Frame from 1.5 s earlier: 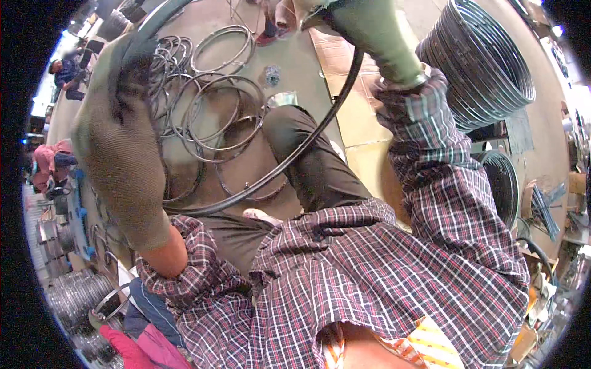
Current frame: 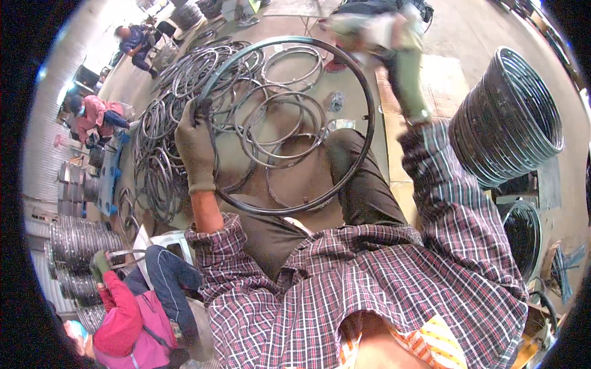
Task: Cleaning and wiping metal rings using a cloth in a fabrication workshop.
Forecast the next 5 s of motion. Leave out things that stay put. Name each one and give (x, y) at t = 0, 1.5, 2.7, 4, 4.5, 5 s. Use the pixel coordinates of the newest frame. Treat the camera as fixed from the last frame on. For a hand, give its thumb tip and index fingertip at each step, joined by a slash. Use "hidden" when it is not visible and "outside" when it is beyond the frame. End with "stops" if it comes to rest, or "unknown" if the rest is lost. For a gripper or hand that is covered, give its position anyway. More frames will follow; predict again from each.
dark metal ring: (288, 125) (287, 122) (298, 101) (324, 93) (322, 92) (303, 83)
stained white cloth: (365, 32) (366, 132) (298, 78) (280, 181) (264, 182) (427, 117)
left hand: (200, 109)/(198, 95) (203, 87)/(200, 70) (256, 106)/(262, 101) (277, 39)/(298, 35) (212, 52)/(235, 10) (186, 102)/(205, 91)
right hand: (375, 47)/(380, 46) (385, 110)/(373, 121) (327, 48)/(306, 15) (292, 180)/(259, 156) (274, 190)/(269, 140) (420, 122)/(410, 119)

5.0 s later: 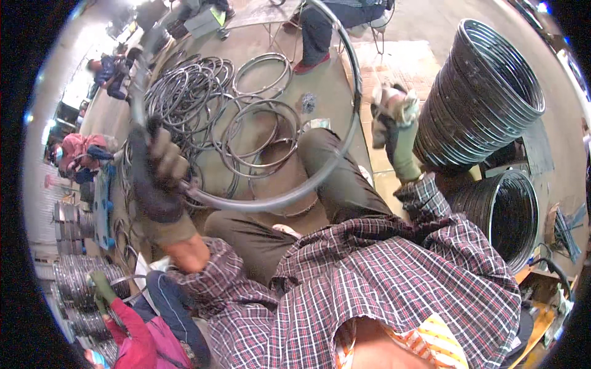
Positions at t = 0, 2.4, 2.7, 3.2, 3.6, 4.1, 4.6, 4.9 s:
dark metal ring: (248, 97) (282, 167) (291, 165) (287, 161) (270, 170) (262, 117) (259, 108) (274, 99)
stained white cloth: (395, 104) (355, 51) (259, 71) (326, 61) (372, 122) (299, 22) (334, 13) (289, 27)
left hand: (140, 141)/(153, 127) (201, 148)/(211, 143) (212, 169)/(209, 151) (203, 183)/(198, 163) (193, 227)/(192, 208) (153, 145)/(149, 123) (196, 80)/(190, 73) (219, 66)/(212, 58)
right hand: (389, 111)/(378, 109) (351, 62)/(348, 60) (270, 79)/(262, 68) (334, 67)/(333, 59) (364, 122)/(362, 118) (293, 34)/(285, 10) (330, 15)/outside (289, 43)/(276, 12)

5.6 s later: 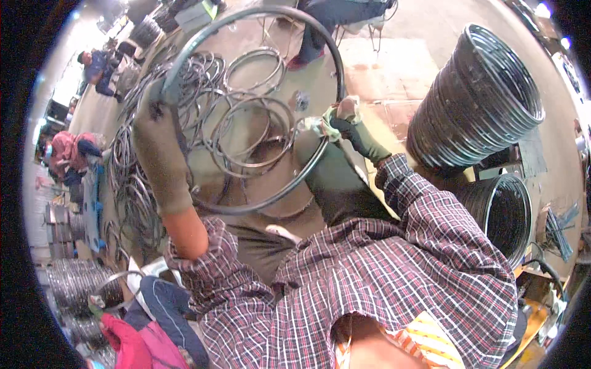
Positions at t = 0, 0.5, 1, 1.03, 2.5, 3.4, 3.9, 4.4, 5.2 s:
dark metal ring: (254, 111) (205, 92) (243, 54) (237, 61) (438, 111) (491, 203) (493, 208) stops
stained white cloth: (332, 120) (319, 94) (320, 149) (323, 150) (490, 185) (497, 249) (497, 252) (532, 210) (451, 182)
left hand: (161, 101)/(157, 87) (103, 144)/(116, 118) (167, 144)/(174, 136) (170, 143)/(177, 134) (336, 119)/(345, 110) (353, 146)/(361, 140) (355, 145)/(362, 140) (356, 145)/(364, 139) (278, 144)/(274, 136)
right hand: (334, 113)/(330, 111) (312, 97)/(304, 99) (315, 145)/(305, 148) (327, 141)/(319, 140) (511, 191)/(485, 172) (498, 248)/(497, 249) (502, 254)/(502, 259) (534, 217)/(533, 208) (454, 196)/(455, 186)

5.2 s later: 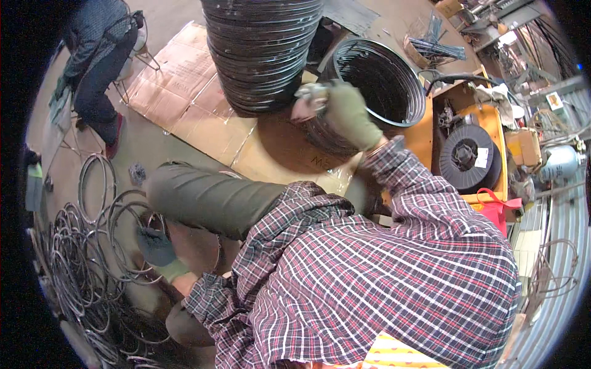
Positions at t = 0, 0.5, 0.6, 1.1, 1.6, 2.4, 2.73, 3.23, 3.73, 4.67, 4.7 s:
stained white cloth: (310, 101) (346, 101) (345, 101) (346, 101) (353, 105) (320, 72) (197, 112) (164, 194) (171, 196) (158, 191) (158, 186)
dark metal ring: (185, 242) (185, 242) (185, 242) (185, 242) (185, 242) (185, 242) (179, 244) (178, 240) (181, 243) (160, 265) (157, 264)
left hand: (148, 227)/(140, 225) (148, 227)/(143, 223) (147, 230)/(142, 224) (153, 226)/(148, 218) (159, 230)/(155, 222) (196, 250)/(198, 251) (220, 252)/(216, 252) (225, 249)/(224, 247) (227, 247)/(221, 244) (156, 251)/(156, 255) (150, 256)/(152, 260)
right hand: (325, 111)/(317, 101) (360, 104)/(361, 98) (360, 103)/(360, 97) (360, 100)/(359, 96) (351, 103)/(339, 92) (323, 65)/(308, 64) (195, 105)/(184, 95) (160, 195)/(142, 178) (166, 195)/(146, 180) (155, 191)/(147, 181) (156, 187)/(148, 179)

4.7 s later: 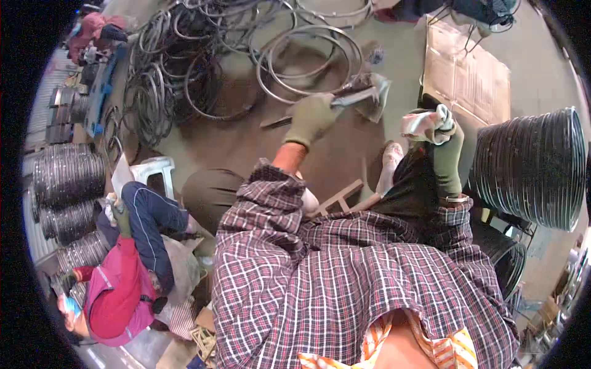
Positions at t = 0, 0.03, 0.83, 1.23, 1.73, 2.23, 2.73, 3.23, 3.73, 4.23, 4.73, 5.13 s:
stained white cloth: (428, 125) (429, 123) (381, 55) (407, 46) (405, 71) (402, 69) (399, 59) (415, 49) (417, 51) (420, 49) (421, 44) (372, 87)
dark metal ring: (319, 107) (319, 103) (330, 82) (341, 79) (356, 115) (353, 105) (356, 98) (358, 95) (362, 96) (366, 88) (365, 87) (374, 94)
left hand: (344, 107)/(333, 104) (338, 101)/(327, 99) (295, 76)/(302, 75) (295, 83)/(297, 75) (355, 110)/(353, 93) (347, 103)/(348, 93) (347, 102)/(348, 91) (343, 116)/(345, 108) (346, 114)/(348, 109) (345, 98)/(343, 72) (341, 101)/(344, 94) (360, 109)/(363, 102)
right hand: (430, 123)/(434, 113) (429, 121)/(433, 111) (388, 57)/(402, 20) (396, 46)/(407, 33) (399, 69)/(399, 56) (399, 68)/(396, 54) (396, 68)/(391, 42) (402, 57)/(403, 43) (408, 47)/(408, 29) (415, 58)/(416, 51) (416, 31)/(414, 23) (370, 74)/(354, 50)

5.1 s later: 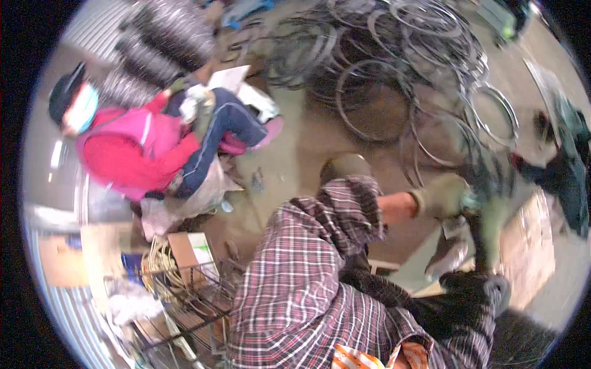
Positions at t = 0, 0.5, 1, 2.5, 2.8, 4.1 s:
stained white cloth: (473, 198) (461, 191) (487, 191) (442, 202) (491, 194) (505, 179)
dark metal ring: (466, 203) (458, 194) (458, 205) (438, 191) (446, 195) (451, 187)
left hand: (454, 207)/(458, 204) (440, 204)/(442, 210) (436, 210)/(436, 210) (443, 189)/(444, 187) (440, 187)/(440, 191) (445, 171)/(444, 185)
right hand: (477, 189)/(482, 165) (482, 185)/(488, 170) (486, 183)/(490, 169) (459, 193)/(466, 166) (490, 191)/(490, 178) (503, 177)/(502, 174)

